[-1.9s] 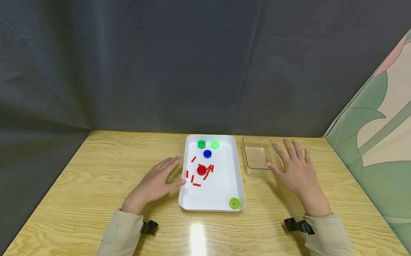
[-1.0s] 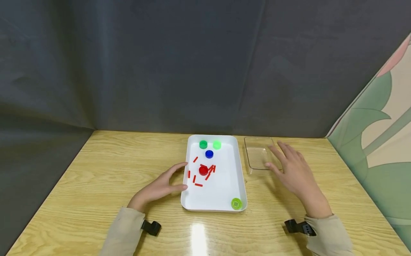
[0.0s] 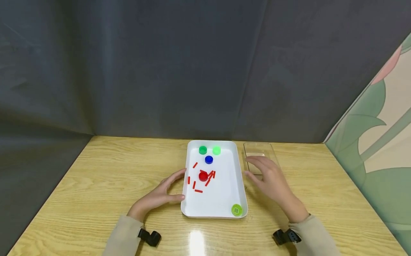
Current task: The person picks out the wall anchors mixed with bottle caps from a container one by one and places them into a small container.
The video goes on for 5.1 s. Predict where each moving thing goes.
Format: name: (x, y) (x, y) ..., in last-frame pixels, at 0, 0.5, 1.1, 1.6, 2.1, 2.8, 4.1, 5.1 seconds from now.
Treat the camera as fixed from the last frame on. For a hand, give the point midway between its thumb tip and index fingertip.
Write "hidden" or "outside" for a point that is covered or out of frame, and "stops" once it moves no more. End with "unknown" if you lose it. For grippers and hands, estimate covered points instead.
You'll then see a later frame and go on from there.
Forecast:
red wall anchor: (214, 175) (214, 175) (214, 175) (214, 175) (214, 174) (215, 171) (234, 161) (256, 157)
right hand: (249, 166) (232, 170) (224, 172) (221, 176) (219, 176) (219, 173) (239, 164) (261, 159)

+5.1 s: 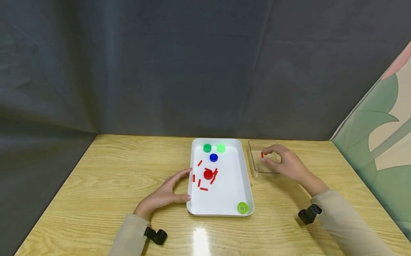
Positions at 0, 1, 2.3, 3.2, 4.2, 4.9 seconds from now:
red wall anchor: (262, 155) (256, 165) stops
right hand: (267, 157) (268, 156) (238, 166) (220, 171) stops

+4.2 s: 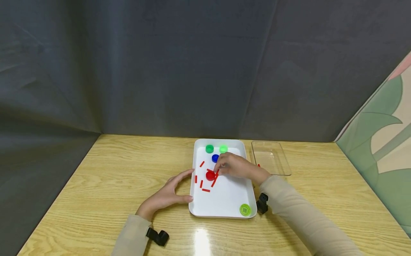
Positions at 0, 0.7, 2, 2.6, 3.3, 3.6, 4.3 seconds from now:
red wall anchor: (217, 173) (217, 174) (220, 167) (229, 166) (248, 166) (259, 164) (278, 163)
right hand: (221, 174) (222, 176) (225, 167) (234, 167) (254, 167) (266, 165) (283, 164)

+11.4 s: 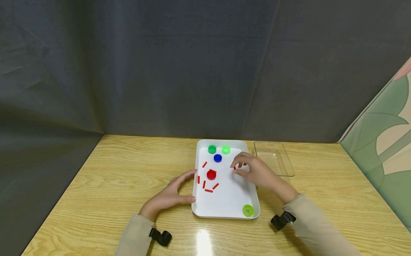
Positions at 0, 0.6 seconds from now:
red wall anchor: (235, 168) (251, 160)
right hand: (237, 170) (254, 162)

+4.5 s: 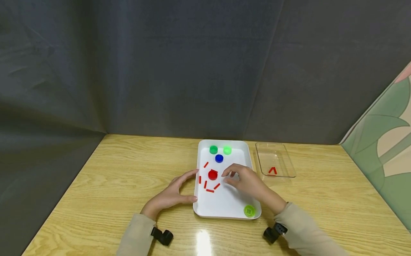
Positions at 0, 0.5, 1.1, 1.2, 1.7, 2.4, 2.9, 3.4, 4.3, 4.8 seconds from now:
red wall anchor: (216, 186) (216, 186) (217, 187) (217, 188) (217, 187) (218, 186) (225, 178) (232, 171) (243, 166) (253, 164)
right hand: (229, 180) (222, 189) (219, 191) (220, 191) (222, 190) (224, 186) (230, 179) (237, 172) (248, 168) (258, 164)

